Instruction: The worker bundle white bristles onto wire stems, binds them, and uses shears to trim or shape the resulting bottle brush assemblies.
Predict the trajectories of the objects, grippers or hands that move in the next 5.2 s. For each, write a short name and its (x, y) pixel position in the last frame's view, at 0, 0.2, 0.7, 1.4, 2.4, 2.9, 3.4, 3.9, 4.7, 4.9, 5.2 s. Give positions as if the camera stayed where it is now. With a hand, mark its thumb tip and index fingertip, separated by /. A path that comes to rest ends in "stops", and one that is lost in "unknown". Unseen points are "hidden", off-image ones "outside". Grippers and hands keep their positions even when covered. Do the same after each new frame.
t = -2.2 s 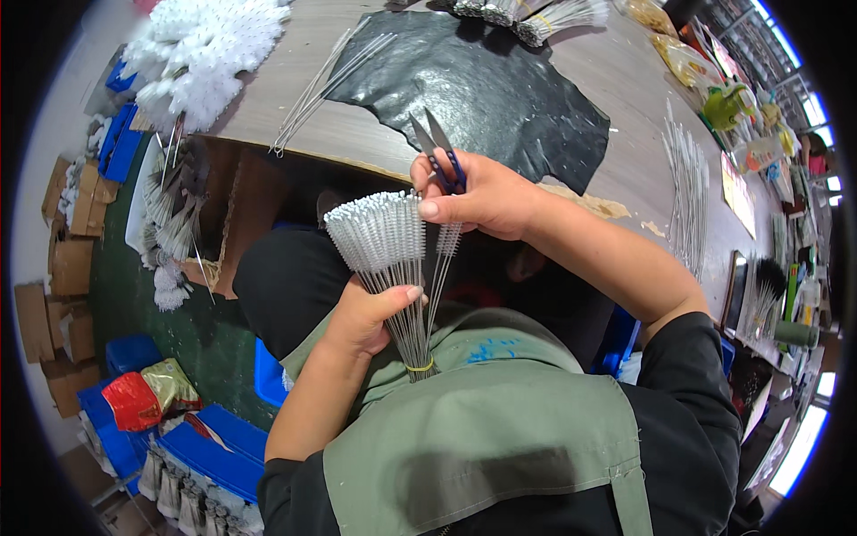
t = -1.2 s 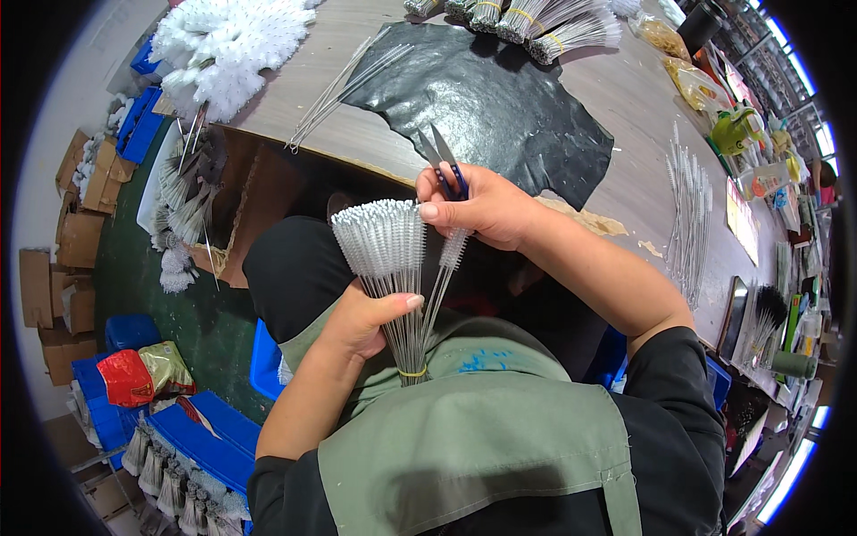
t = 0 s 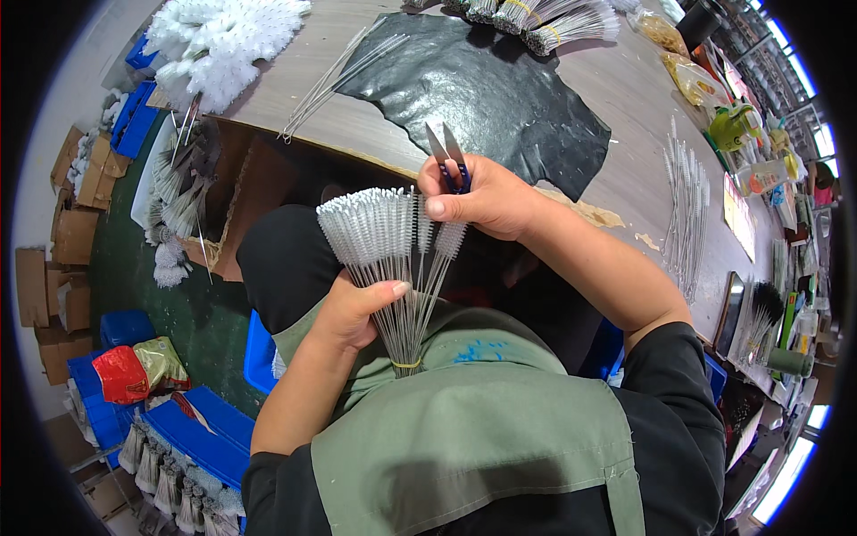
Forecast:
right hand: (423, 210)/(446, 200) (430, 203)/(449, 205) (420, 208)/(421, 198) (425, 206)/(416, 189) (421, 206)/(438, 197) (421, 203)/(421, 186) (420, 207)/(428, 195) (422, 209)/(421, 191) (422, 202)/(437, 202) stops

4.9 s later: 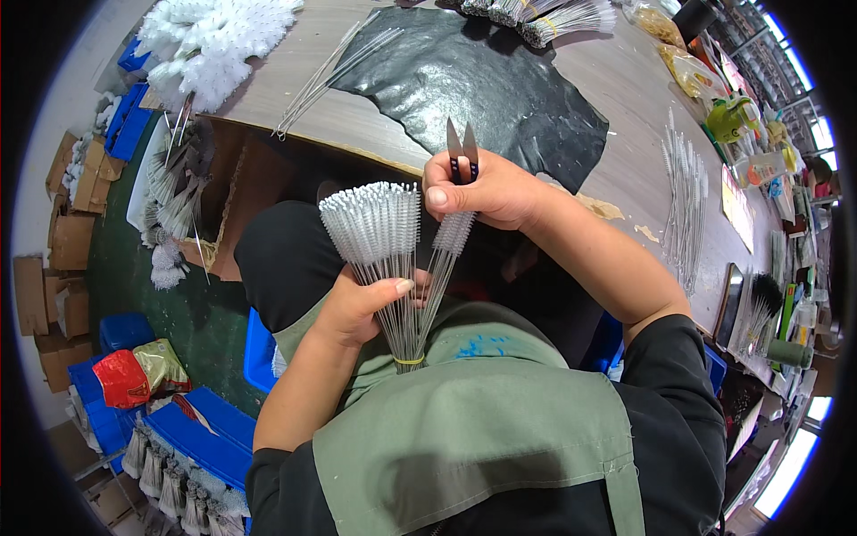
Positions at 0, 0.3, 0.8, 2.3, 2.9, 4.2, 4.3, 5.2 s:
bundle of white wire-stem brushes: (394, 259) (398, 258) (396, 257) (396, 258) (406, 263) (411, 261) (412, 262) (417, 262)
blue-handled thread snips: (462, 153) (458, 153) (455, 148) (456, 153) (422, 149) (427, 161) (433, 168) (437, 164)
right hand: (425, 201)/(434, 197) (424, 203)/(428, 196) (418, 202)/(418, 186) (416, 181)/(422, 193) (396, 188)/(417, 190) (424, 219)/(426, 198) stops

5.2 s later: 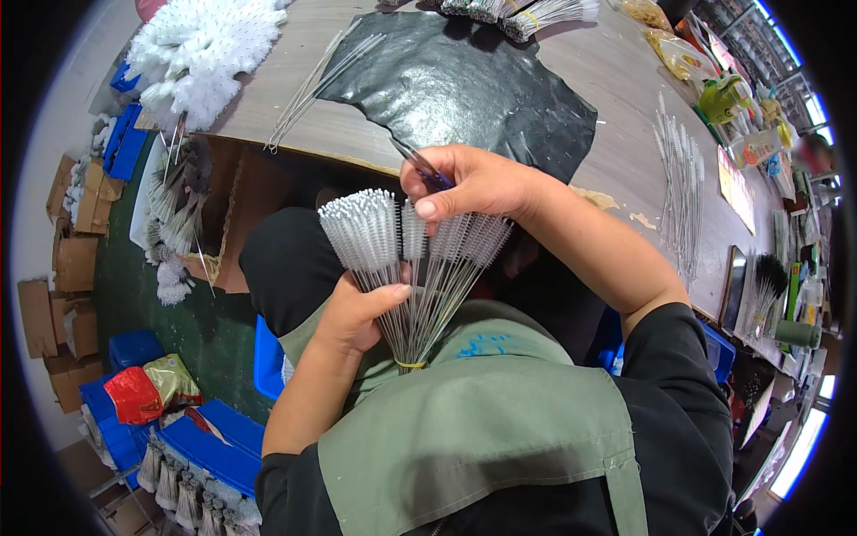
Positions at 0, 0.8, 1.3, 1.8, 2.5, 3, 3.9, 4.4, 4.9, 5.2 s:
blue-handled thread snips: (423, 166) (432, 170) (426, 168) (424, 167) (422, 160) (434, 164) (446, 173) (435, 165) stops
right hand: (417, 217)/(417, 200) (417, 217)/(416, 207) (417, 223)/(405, 201) (413, 219)/(407, 199) (407, 214)/(411, 196) (422, 216)/(424, 201) (426, 226)/(410, 206) (418, 220)/(397, 199) (417, 216)/(410, 195) (414, 213)/(421, 199)

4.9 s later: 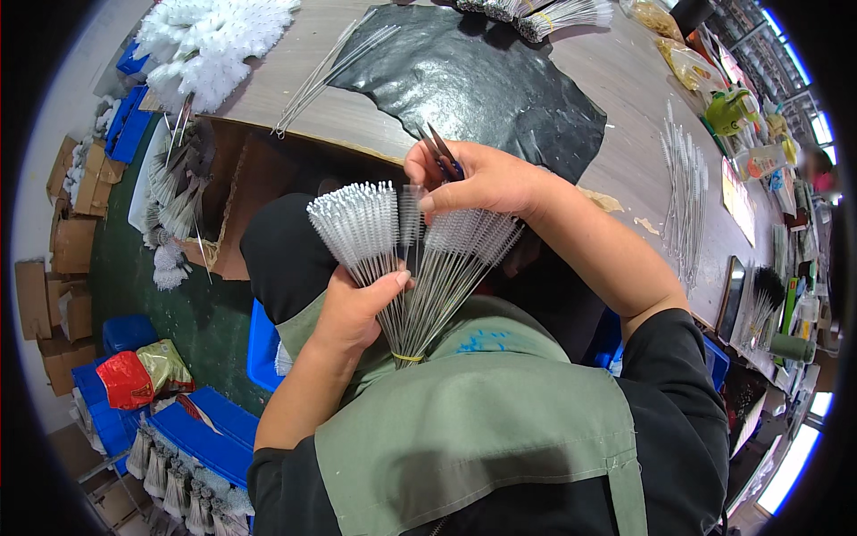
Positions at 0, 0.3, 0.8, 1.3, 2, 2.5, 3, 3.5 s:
bundle of white wire-stem brushes: (411, 259) (409, 260) (420, 260) (424, 260) (422, 261) (421, 260) (433, 262) (414, 257)
blue-handled thread snips: (442, 155) (448, 156) (508, 116) (464, 315) (454, 293) (451, 289) (474, 99) (432, 154)
left hand: (401, 275)/(397, 250) (403, 280)/(400, 252) (421, 286)/(422, 244) (420, 282)/(421, 247) (415, 278)/(415, 262) (413, 277)/(413, 259) (427, 287)/(428, 261) (407, 276)/(410, 253)
right hand: (425, 208)/(418, 186) (422, 205)/(429, 191) (503, 110)/(476, 144) (458, 296)/(447, 334) (450, 282)/(446, 319) (448, 276)/(442, 315) (472, 123)/(446, 129) (413, 215)/(420, 189)

